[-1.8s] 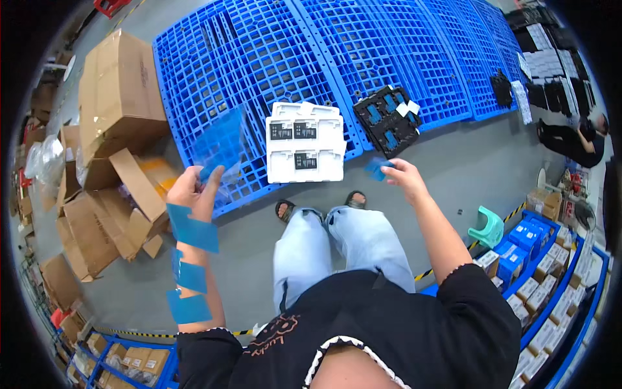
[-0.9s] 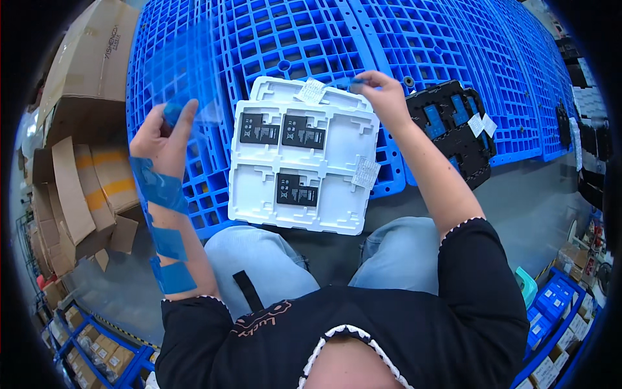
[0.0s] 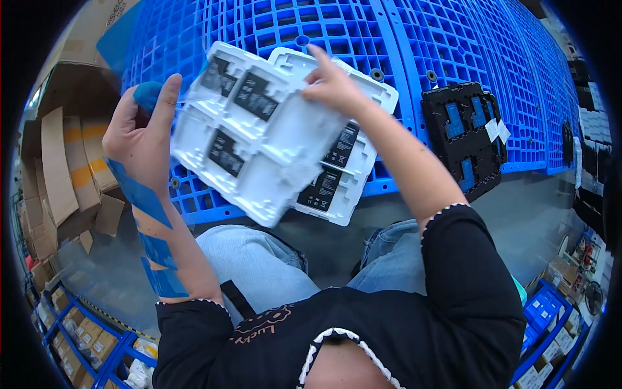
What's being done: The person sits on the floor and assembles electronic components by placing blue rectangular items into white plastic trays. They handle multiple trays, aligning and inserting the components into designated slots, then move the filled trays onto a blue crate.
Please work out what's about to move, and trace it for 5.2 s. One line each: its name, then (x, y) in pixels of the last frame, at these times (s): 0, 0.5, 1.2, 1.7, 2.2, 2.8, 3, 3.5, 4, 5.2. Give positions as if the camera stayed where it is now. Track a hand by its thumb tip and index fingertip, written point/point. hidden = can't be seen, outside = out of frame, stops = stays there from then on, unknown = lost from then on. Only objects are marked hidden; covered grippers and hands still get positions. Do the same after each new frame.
white plastic tray with batteries: (258, 131) (232, 130) (180, 131) stops
white plastic tray with batteries: (335, 136) (335, 136) (309, 124) (329, 132) (336, 135) stops
clear plastic backing sheet: (160, 49) (158, 57) (160, 59) (225, 64) (283, 48) (284, 47) (274, 48) (271, 56) (264, 55) (264, 52)
blue protective film: (303, 53) (301, 75) (253, 116) (323, 192) (371, 126) (375, 109) (374, 109) (376, 111) (374, 112) (376, 117)
blue protective film: (141, 194) (137, 196) (139, 180) (173, 157) (208, 147) (212, 137) (205, 136) (203, 138) stops
left hand: (175, 79)/(167, 88) (169, 83)/(163, 89) (175, 73)/(165, 78) (224, 63)/(215, 66) (279, 77)/(263, 76) (277, 78)/(260, 93) (268, 75)/(250, 92) (263, 66)/(242, 94) stops
right hand: (304, 93)/(311, 46) (283, 110)/(306, 74) (258, 181)/(265, 126) (376, 191)/(341, 188) (387, 135)/(388, 135) (382, 115)/(384, 123) (383, 115)/(385, 122) (380, 117)/(383, 124) (379, 119)/(380, 126) (373, 122)/(380, 131)

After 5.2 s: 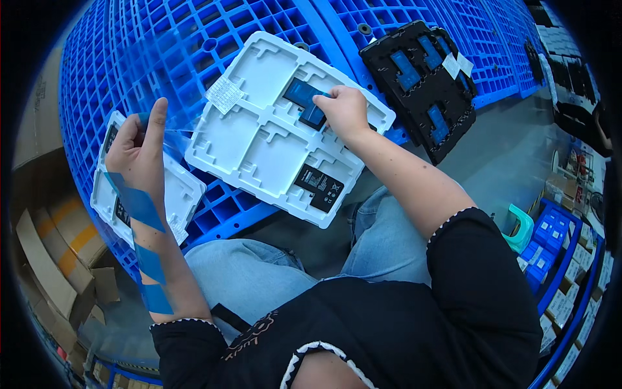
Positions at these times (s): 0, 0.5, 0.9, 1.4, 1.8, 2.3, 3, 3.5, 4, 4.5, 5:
white plastic tray with batteries: (284, 124) (284, 124) (271, 126) (270, 120) stops
clear plastic backing sheet: (160, 83) (164, 84) (193, 65) (257, 135) (255, 139) (235, 157) (213, 135) (215, 136) stops
blue protective film: (306, 99) (270, 86) stops
blue protective film: hidden hidden hidden (267, 118) (271, 124) (330, 77) (319, 95) stops
blue protective film: hidden hidden hidden hidden hidden (204, 110) (211, 96) (212, 95) (211, 97) stops
blue protective film: (138, 204) (137, 200) (143, 193) (175, 193) (163, 196) (148, 202) (150, 204) (153, 203) (153, 204) stops
left hand: (163, 102)/(159, 133) (166, 97)/(161, 121) (187, 82)/(179, 111) (261, 132)/(246, 137) (250, 130)/(247, 124) (175, 95)/(179, 105) (183, 104)/(183, 96) (184, 103)/(183, 95) (184, 104)/(182, 98) stops
right hand: (315, 99)/(326, 106) (363, 84)/(369, 79) (358, 117)/(369, 87) (287, 141)/(277, 113) (291, 132)/(284, 117) (344, 81)/(348, 88) (331, 92)/(334, 95) (330, 93)/(336, 95) stops

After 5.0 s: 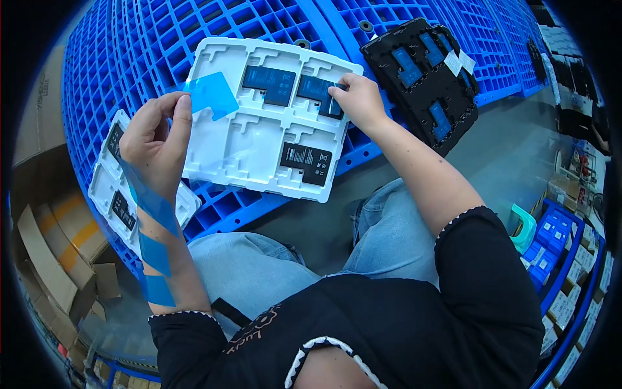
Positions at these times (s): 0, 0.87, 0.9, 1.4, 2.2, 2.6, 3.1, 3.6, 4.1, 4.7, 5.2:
clear plastic backing sheet: (214, 134) (252, 132) (252, 132) (239, 139) (248, 163) (253, 164) (253, 173) (251, 178) (227, 166) (217, 145) (218, 146)
blue protective film: (212, 95) (275, 114) (275, 115) (280, 99) (306, 85) (273, 103) (292, 101) (286, 101) (313, 99) (297, 166) (297, 165)
blue protective film: (153, 201) (171, 197) (171, 197) (179, 183) (196, 190) (200, 191) (200, 198) (175, 208) (142, 204) (159, 186) (161, 183)
left hand: (185, 102)/(184, 96) (253, 130)/(244, 100) (255, 131)/(242, 97) (252, 135)/(233, 97) (259, 180)/(278, 117) (256, 175)/(274, 114) (256, 187)/(288, 125) (234, 210)/(264, 147) (213, 187)/(218, 125) (212, 156)/(215, 100) (213, 156)/(216, 100)
right hand: (331, 89)/(340, 90) (281, 146)/(273, 116) (283, 142)/(276, 117) (295, 115)/(292, 113) (313, 93)/(295, 69) (302, 87)/(277, 85) (315, 87)/(309, 77) (299, 112)/(305, 91) (330, 98)/(329, 95) (322, 151)/(325, 151) (320, 152)/(323, 152)

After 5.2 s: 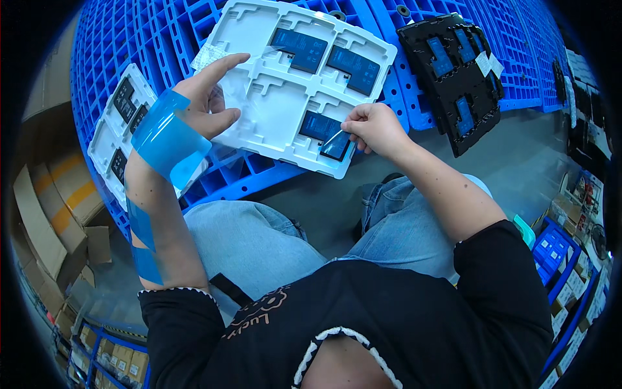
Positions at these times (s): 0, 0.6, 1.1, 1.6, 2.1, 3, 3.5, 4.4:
white plastic tray with batteries: (293, 82) (293, 82) (293, 82) (293, 82) (294, 68) (457, 68) (462, 93) (464, 67)
clear plastic backing sheet: (240, 102) (241, 101) (241, 102) (245, 102) (237, 71) (255, 7) (237, 46) (80, 86)
blue protective film: (326, 133) (325, 132) (324, 132) (508, 115) stops
blue protective film: (170, 136) (171, 134) (171, 134) (171, 132) (159, 136) (133, 145) (147, 136) (85, 190)
left hand: (232, 112)/(245, 54) (234, 111)/(247, 54) (234, 111)/(247, 54) (237, 109)/(250, 52) (231, 89)/(222, 20) (188, 75)/(185, 69) (206, 75)/(201, 67) (82, 101)/(79, 99)

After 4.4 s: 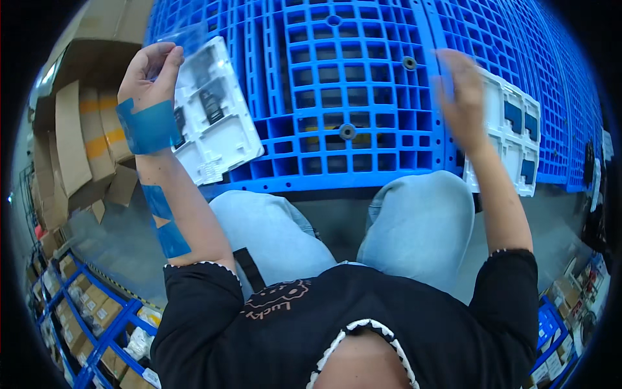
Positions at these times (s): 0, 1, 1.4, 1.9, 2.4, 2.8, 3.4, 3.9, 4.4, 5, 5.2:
white plastic tray with batteries: (204, 119) (350, 109) stops
clear plastic backing sheet: (190, 34) (191, 89) (255, 60) (183, 143) (170, 124) stops
blue protective film: (151, 126) (151, 154) (189, 127) (151, 151) (183, 131) (299, 166) (376, 115) (374, 130) stops
left hand: (179, 48)/(174, 45) (186, 65)/(180, 59) (244, 67)/(242, 62) (175, 137)/(162, 130) (214, 100)/(205, 71) (327, 153)/(334, 141) (324, 172)/(335, 155) (312, 171)/(319, 156) (312, 173)/(322, 157) (321, 171)/(333, 155) (320, 170)/(333, 154)
right hand: (440, 78)/(437, 56) (374, 196)/(375, 194) (292, 158)/(305, 153) (323, 99)/(328, 100) (315, 74)/(310, 57) (317, 148)/(299, 129) (395, 116)/(397, 112) (387, 123)/(397, 122) stops

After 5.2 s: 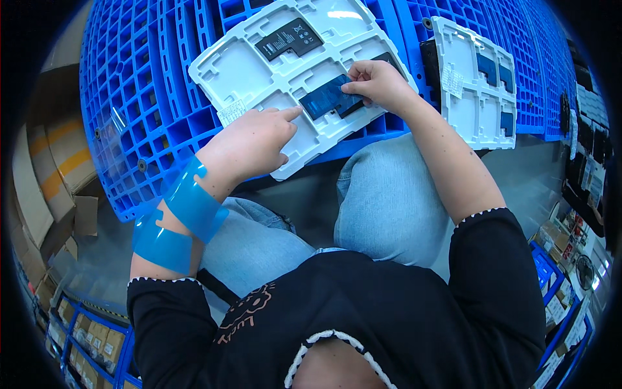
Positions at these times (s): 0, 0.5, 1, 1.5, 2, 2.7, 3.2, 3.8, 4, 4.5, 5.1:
blue protective film: (329, 98) (333, 97) (344, 99) (344, 99) (320, 105) (321, 103) (321, 105) (321, 105) (321, 105) (321, 106) (328, 95)
left hand: (277, 152)/(289, 132) (285, 154)/(289, 138) (299, 161)/(304, 154) (299, 173)/(302, 158) (292, 175)/(293, 158) (286, 181)/(288, 162) (285, 178)/(286, 162) (290, 171)/(292, 153) (290, 169)/(292, 151) (286, 164)/(286, 146) (284, 167)/(286, 148)
right hand: (344, 89)/(355, 88) (343, 89)/(354, 82) (264, 139)/(253, 96) (343, 78)/(337, 60) (349, 95)/(343, 92) (337, 79)/(340, 78) (335, 84)/(338, 83) (334, 84)/(338, 83) (334, 84)/(337, 83) (333, 83)/(338, 80) (211, 169)/(202, 144)

